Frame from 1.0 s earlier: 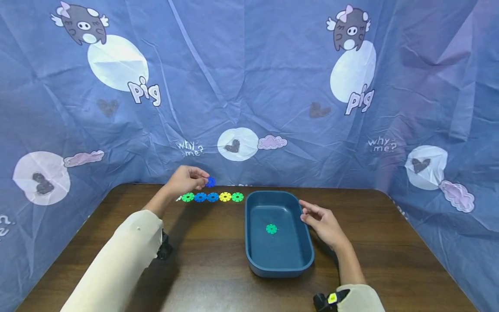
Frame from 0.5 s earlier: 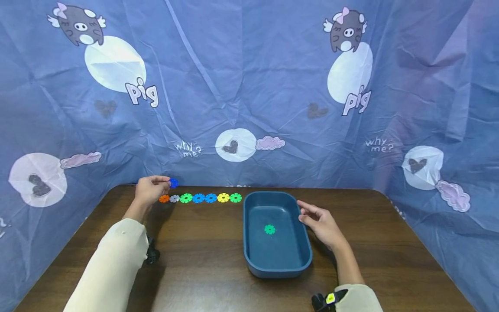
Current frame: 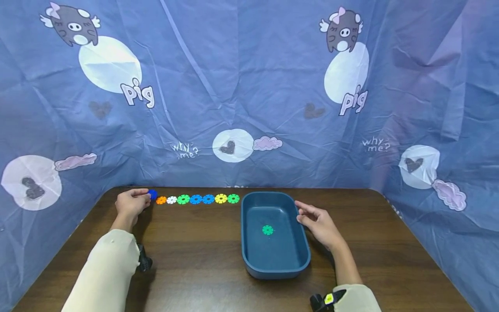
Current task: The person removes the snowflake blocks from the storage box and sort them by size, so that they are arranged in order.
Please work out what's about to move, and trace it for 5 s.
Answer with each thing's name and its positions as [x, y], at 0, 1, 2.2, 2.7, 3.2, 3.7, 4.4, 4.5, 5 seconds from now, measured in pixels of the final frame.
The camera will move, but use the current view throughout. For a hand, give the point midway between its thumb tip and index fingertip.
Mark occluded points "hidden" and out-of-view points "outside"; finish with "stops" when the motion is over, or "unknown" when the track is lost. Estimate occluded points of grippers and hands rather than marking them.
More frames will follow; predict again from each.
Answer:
left hand: [153, 192] [151, 197] [228, 186] [255, 206] [268, 222] [268, 227] [267, 227] [267, 227] [271, 228]

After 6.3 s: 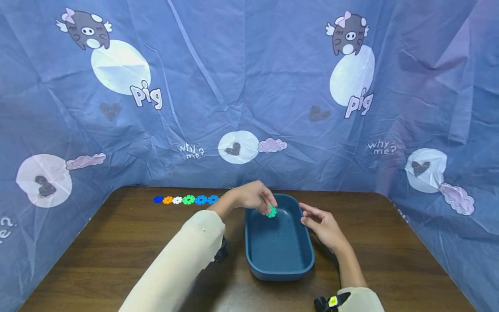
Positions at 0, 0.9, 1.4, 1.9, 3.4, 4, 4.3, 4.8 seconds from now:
teal green snowflake block: [271, 211] [206, 191] [172, 190] [152, 195] [148, 197] stops
left hand: [268, 208] [206, 188] [174, 188] [153, 193] [149, 196] [146, 196] [144, 197] [152, 192]

